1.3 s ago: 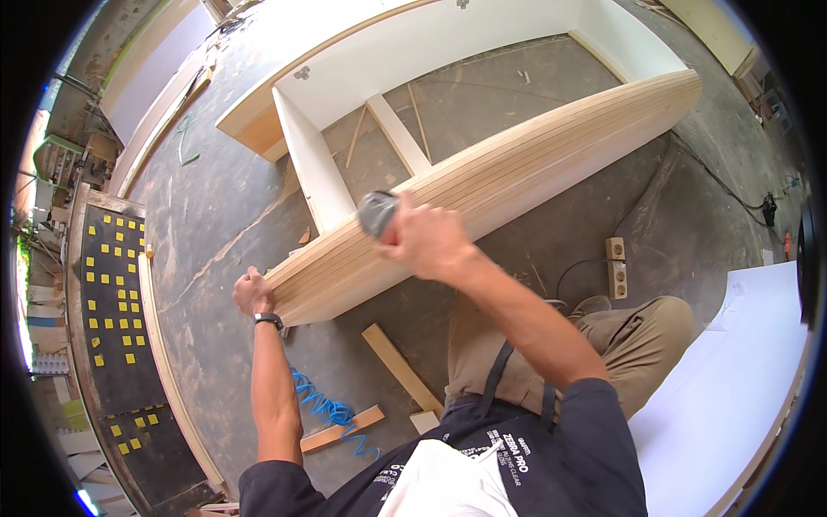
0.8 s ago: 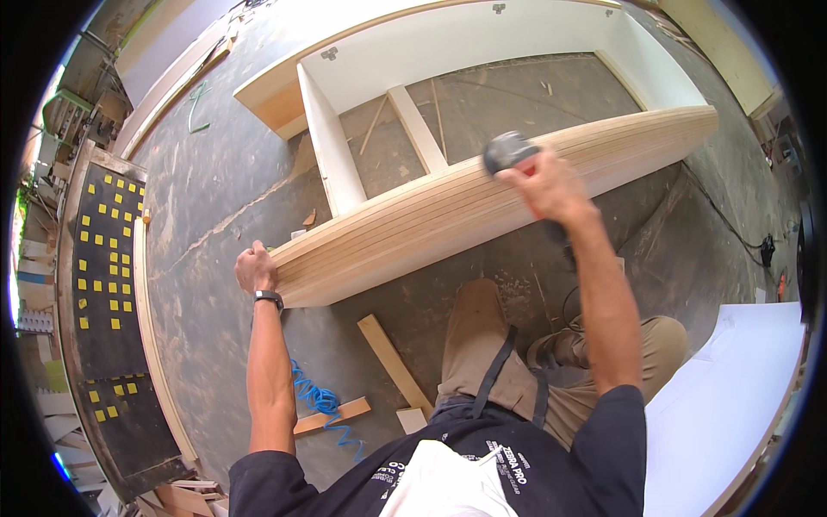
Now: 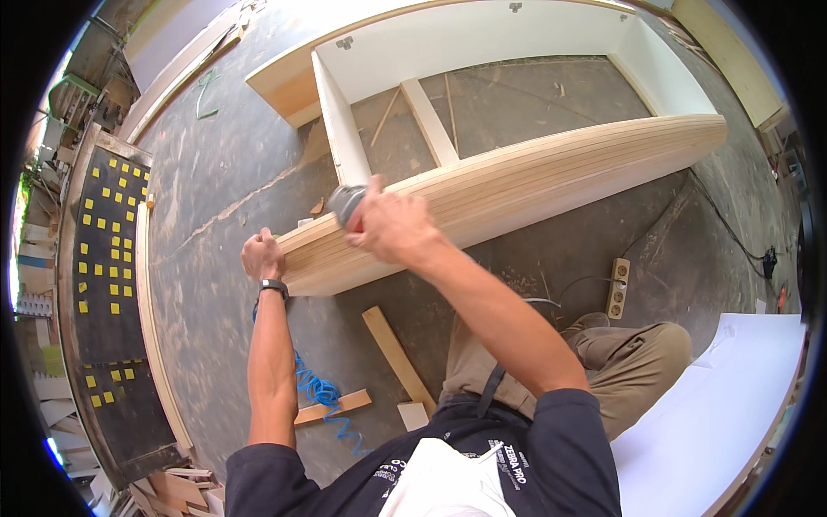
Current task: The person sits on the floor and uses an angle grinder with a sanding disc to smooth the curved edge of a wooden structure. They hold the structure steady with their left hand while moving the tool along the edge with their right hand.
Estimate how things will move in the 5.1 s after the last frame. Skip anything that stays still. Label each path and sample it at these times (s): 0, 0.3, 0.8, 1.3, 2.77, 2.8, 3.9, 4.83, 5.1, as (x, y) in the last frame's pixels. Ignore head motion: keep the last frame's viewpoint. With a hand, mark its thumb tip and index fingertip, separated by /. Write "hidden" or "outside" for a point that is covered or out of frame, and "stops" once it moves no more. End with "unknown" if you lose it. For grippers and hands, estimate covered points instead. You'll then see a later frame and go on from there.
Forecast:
grey and red angle grinder with sanding disc: (353, 209) (540, 154) (386, 221) (526, 178) (464, 211) (481, 203) (405, 249) (400, 271) (475, 249)
left hand: (264, 231)/(269, 245) (264, 230)/(269, 247) (265, 229)/(267, 247) (262, 230)/(264, 248) (255, 229)/(256, 242) stops
right hand: (357, 238)/(383, 200) (517, 167)/(557, 153) (388, 257)/(419, 208) (504, 201)/(541, 188) (454, 235)/(489, 206) (468, 226)/(503, 201) (400, 276)/(434, 243) (398, 289)/(427, 255) (446, 264)/(484, 243)

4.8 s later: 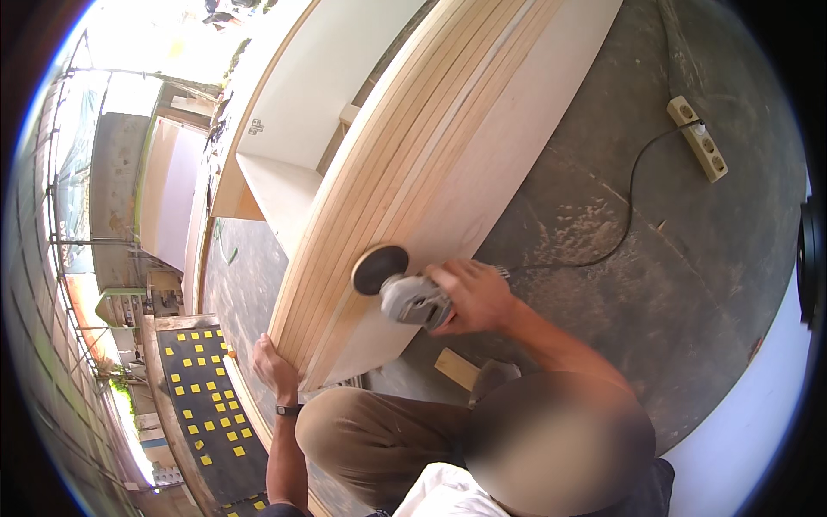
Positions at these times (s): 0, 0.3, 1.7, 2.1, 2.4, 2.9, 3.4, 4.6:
grey and red angle grinder with sanding disc: (416, 299) (489, 214) (523, 166) (522, 166) (495, 196) (516, 166) (522, 165) (485, 230)
right hand: (432, 320)/(433, 261) (464, 256)/(497, 198) (492, 207)/(521, 162) (499, 197)/(524, 160) (481, 228)/(506, 176) (496, 205)/(523, 157) (497, 209)/(524, 156) (469, 274)/(488, 208)

